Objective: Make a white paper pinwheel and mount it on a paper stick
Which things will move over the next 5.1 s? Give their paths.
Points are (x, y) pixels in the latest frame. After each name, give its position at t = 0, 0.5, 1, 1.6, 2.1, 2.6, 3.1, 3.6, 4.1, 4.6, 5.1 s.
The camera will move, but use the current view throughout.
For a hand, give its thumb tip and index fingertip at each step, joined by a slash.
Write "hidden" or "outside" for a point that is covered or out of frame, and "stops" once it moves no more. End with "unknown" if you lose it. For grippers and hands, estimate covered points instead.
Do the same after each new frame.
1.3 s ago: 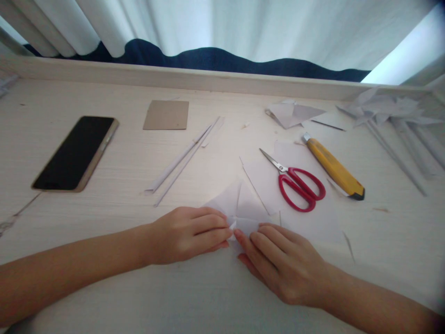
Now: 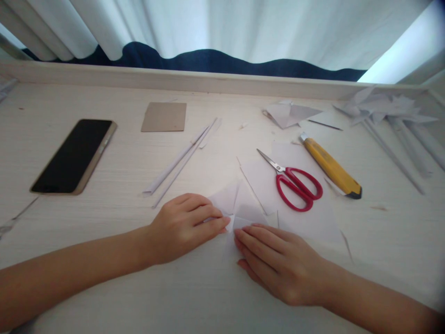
left hand: (219, 229)/(229, 222) (221, 232)/(228, 223) (220, 229)/(229, 222) (220, 229)/(229, 222) (220, 230)/(229, 223) (223, 230)/(231, 220) (221, 248)/(229, 240) (223, 248)/(230, 233) (225, 253)/(234, 230) (226, 261)/(230, 232) (227, 264)/(231, 232)
right hand: (245, 264)/(242, 256) (246, 261)/(241, 252) (243, 261)/(232, 235) (246, 252)/(239, 235) (246, 253)/(239, 235) (242, 254)/(236, 233) (244, 257)/(237, 237) (244, 257)/(238, 237) (243, 260)/(238, 236) (238, 265)/(234, 233) (243, 254)/(237, 230)

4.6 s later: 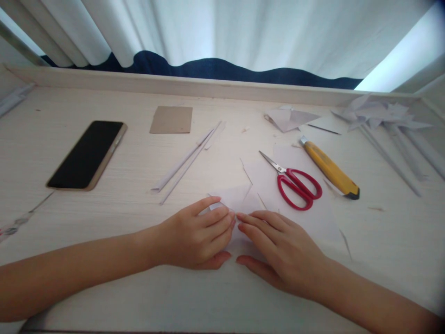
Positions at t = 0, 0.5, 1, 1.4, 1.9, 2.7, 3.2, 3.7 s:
left hand: (231, 255)/(234, 228) (232, 258)/(235, 228) (235, 272)/(236, 228) (234, 276)/(234, 229) (235, 275)/(233, 229) (234, 273)/(233, 229) (234, 277)/(233, 230) (231, 279)/(233, 229)
right hand: (243, 259)/(239, 229) (247, 249)/(241, 227) (246, 249)/(241, 228) (272, 237)/(258, 222) (279, 236)/(267, 230) (274, 232)/(271, 227) (264, 234)/(264, 233) (260, 242)/(256, 235)

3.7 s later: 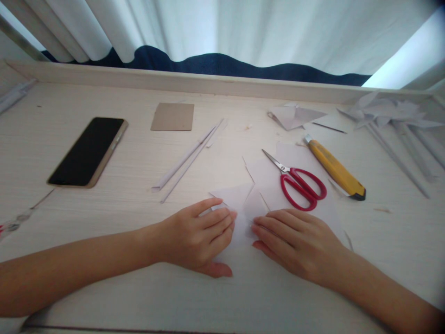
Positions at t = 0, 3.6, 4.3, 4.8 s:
white paper square with diagonal cuts: (240, 215) (230, 213) (237, 213) (239, 212)
left hand: (232, 279)/(234, 228) (214, 248)/(228, 229) (220, 248)/(233, 228) (220, 248)/(232, 228)

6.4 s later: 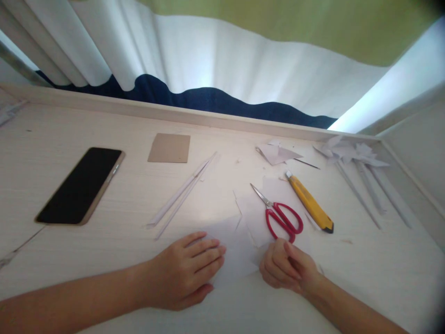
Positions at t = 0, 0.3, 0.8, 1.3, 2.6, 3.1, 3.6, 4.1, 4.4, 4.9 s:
left hand: (211, 286)/(226, 264) (211, 285)/(227, 263) (217, 294)/(229, 266) (216, 293)/(229, 266) (217, 291)/(228, 265) (216, 289)/(228, 265) (215, 287)/(228, 264) (213, 291)/(226, 266) stops
right hand: (282, 240)/(298, 278) (283, 244)/(298, 280) (288, 257)/(297, 287) (286, 244)/(299, 279) (285, 248)/(301, 281) (285, 248)/(299, 281) (284, 278)/(290, 297) (263, 273)/(251, 264) (261, 273)/(250, 270) (249, 271)/(241, 268)

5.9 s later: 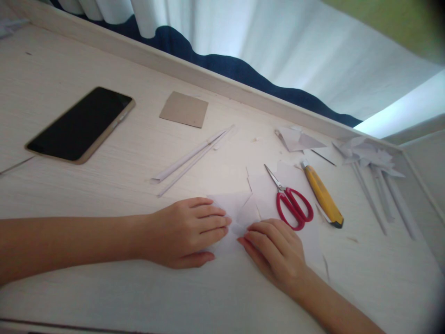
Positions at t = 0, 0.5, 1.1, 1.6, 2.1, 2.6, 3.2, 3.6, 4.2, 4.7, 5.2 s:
left hand: (214, 257)/(229, 235) (213, 258)/(230, 236) (213, 257)/(229, 235) (214, 256)/(230, 234) (214, 257)/(230, 235) (213, 257)/(230, 234) (214, 258)/(230, 234) (213, 259)/(230, 233) (213, 263)/(231, 233) (213, 267)/(231, 234) (212, 270)/(233, 234)
right hand: (245, 241)/(246, 239) (245, 256)/(243, 238) (248, 254)/(243, 240) (246, 254)/(240, 240) (243, 257)/(240, 240) (241, 255)/(238, 235) (240, 253)/(235, 232) (240, 253)/(234, 233) (240, 252)/(235, 232) (238, 253)/(234, 231) (233, 268)/(240, 234)

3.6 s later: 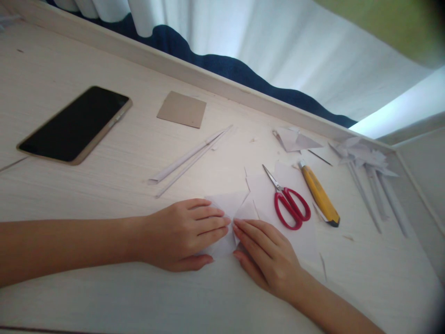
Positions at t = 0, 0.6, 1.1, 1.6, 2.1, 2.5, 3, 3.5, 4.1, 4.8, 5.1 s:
left hand: (211, 260)/(228, 234) (212, 264)/(230, 234) (212, 268)/(229, 235) (211, 271)/(232, 234) (213, 279)/(235, 238) stops
right hand: (238, 254)/(233, 233) (238, 253)/(233, 233) (237, 254)/(233, 231) (232, 268)/(239, 235) (230, 269)/(238, 236) (230, 269)/(238, 236) (231, 270)/(237, 236) (230, 270)/(237, 233) (258, 212)/(259, 196) (254, 223)/(246, 212) (254, 230)/(246, 219)

